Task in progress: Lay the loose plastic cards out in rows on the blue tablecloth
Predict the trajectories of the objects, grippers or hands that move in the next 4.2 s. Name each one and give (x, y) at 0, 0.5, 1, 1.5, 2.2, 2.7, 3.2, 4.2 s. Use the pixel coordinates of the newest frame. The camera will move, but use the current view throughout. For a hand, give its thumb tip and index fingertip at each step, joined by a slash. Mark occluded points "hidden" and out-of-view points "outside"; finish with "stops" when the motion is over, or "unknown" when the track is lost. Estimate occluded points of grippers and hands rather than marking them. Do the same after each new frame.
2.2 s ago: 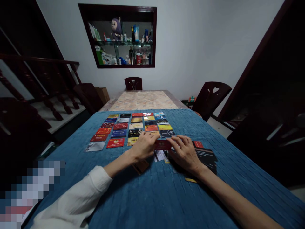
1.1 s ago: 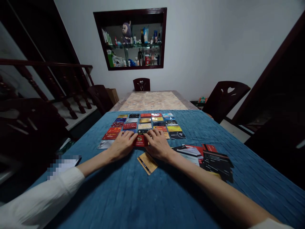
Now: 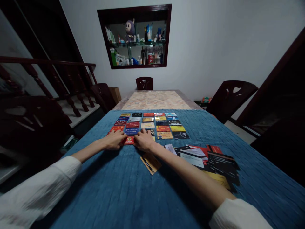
silver-grey card: (192, 158) (192, 158) (192, 158) (192, 158) (192, 158) (192, 158) (195, 159) (198, 152)
left hand: (120, 144)/(126, 140) (120, 144)/(125, 140) (125, 140)/(125, 140) (149, 138)/(150, 141) (178, 158)/(179, 154) (184, 162)/(182, 158) (185, 162)/(182, 160) (181, 150)/(185, 154)
right hand: (134, 144)/(136, 140) (134, 143)/(136, 142) (138, 142)/(138, 138) (166, 141)/(165, 139) (194, 159)/(191, 152) (194, 163)/(190, 156) (196, 165)/(191, 157) (203, 155)/(199, 154)

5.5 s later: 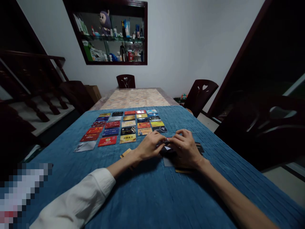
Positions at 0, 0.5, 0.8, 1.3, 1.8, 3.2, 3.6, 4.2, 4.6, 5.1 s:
silver-grey card: (168, 143) (168, 145) (165, 144) (163, 141) (163, 139) (131, 126) (119, 120) (114, 118) stops
left hand: (164, 144)/(166, 142) (157, 143)/(160, 144) (155, 144)/(162, 142) (154, 142)/(160, 138) (155, 141)/(161, 134) (125, 132)/(129, 124) (114, 126)/(117, 120) (109, 123)/(112, 119) (108, 124)/(112, 121) (109, 124)/(113, 122)
right hand: (168, 143)/(165, 142) (172, 143)/(167, 140) (172, 142)/(166, 139) (169, 144)/(167, 135) (171, 143)/(167, 134) (140, 130)/(137, 123) (127, 124)/(125, 120) (120, 120)/(120, 120) stops

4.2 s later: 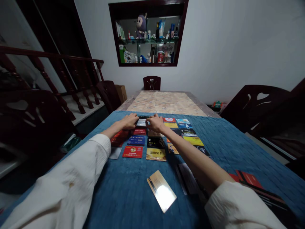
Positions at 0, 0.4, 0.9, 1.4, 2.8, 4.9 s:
gold card with dark stripe: (162, 191) (162, 191) (162, 191) (162, 191) (159, 189) (169, 182)
left hand: (135, 126)/(138, 122) (134, 127)/(138, 124) (134, 127)/(138, 124) (133, 126)/(138, 124) (149, 182)/(158, 178) (155, 174)/(159, 180)
right hand: (147, 125)/(147, 125) (146, 126)/(146, 125) (146, 125)/(146, 125) (148, 126)/(147, 124) (160, 205)/(166, 189) (178, 183)/(174, 186)

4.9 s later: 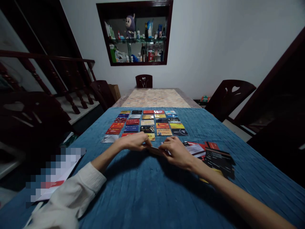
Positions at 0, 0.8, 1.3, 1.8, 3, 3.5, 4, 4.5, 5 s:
gold card with dark stripe: (155, 151) (154, 151) (153, 150) (154, 150) (162, 138) (165, 131) stops
left hand: (146, 148)/(149, 151) (144, 148)/(146, 152) (148, 147)/(148, 148) (149, 147)/(151, 146) (155, 143)/(157, 136) (160, 134)/(159, 132) stops
right hand: (162, 151)/(159, 154) (161, 150)/(159, 147) (160, 155)/(157, 145) (161, 152)/(159, 146) (169, 143)/(166, 134) (172, 132)/(169, 132) (170, 133)/(169, 134) stops

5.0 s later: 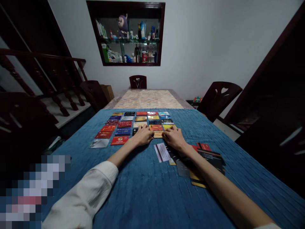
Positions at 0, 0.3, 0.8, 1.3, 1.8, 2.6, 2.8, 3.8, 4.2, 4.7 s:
left hand: (153, 138)/(154, 136) (152, 138)/(153, 135) (153, 147)/(164, 145) (151, 151)/(167, 147) (151, 153)/(166, 148) (150, 157)/(153, 156) (148, 158)/(150, 158) (150, 153)/(153, 154) stops
right hand: (163, 135)/(163, 137) (163, 135)/(163, 136) (164, 137)/(163, 136) (161, 159)/(167, 152) (159, 165)/(163, 156) (162, 163)/(161, 159) (163, 160)/(161, 159) (171, 152)/(167, 149) (171, 151)/(166, 148) (167, 156)/(163, 147)

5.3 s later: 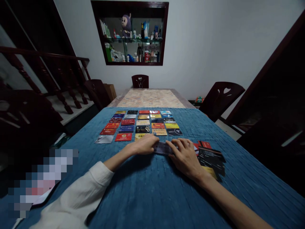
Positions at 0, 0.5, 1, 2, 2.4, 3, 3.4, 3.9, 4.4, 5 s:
pale lavender card: (163, 148) (164, 147) (162, 148) (146, 130) (137, 120) (131, 115) (131, 116) (130, 117) (130, 117) hidden
left hand: (151, 147)/(154, 148) (155, 148)/(159, 143) (153, 150)/(156, 144) (139, 135)/(141, 129) (129, 124)/(131, 122) (125, 118)/(127, 117) (125, 119)/(128, 118) (124, 120)/(127, 119) (124, 121)/(127, 120) (133, 120)/(134, 120)
right hand: (171, 151)/(165, 142) (172, 149)/(168, 140) (168, 152)/(166, 142) (154, 134)/(150, 127) (144, 124)/(141, 119) (137, 117)/(136, 116) (136, 117)/(136, 118) (136, 118)/(135, 119) (137, 119)/(135, 118) (146, 119)/(145, 120)

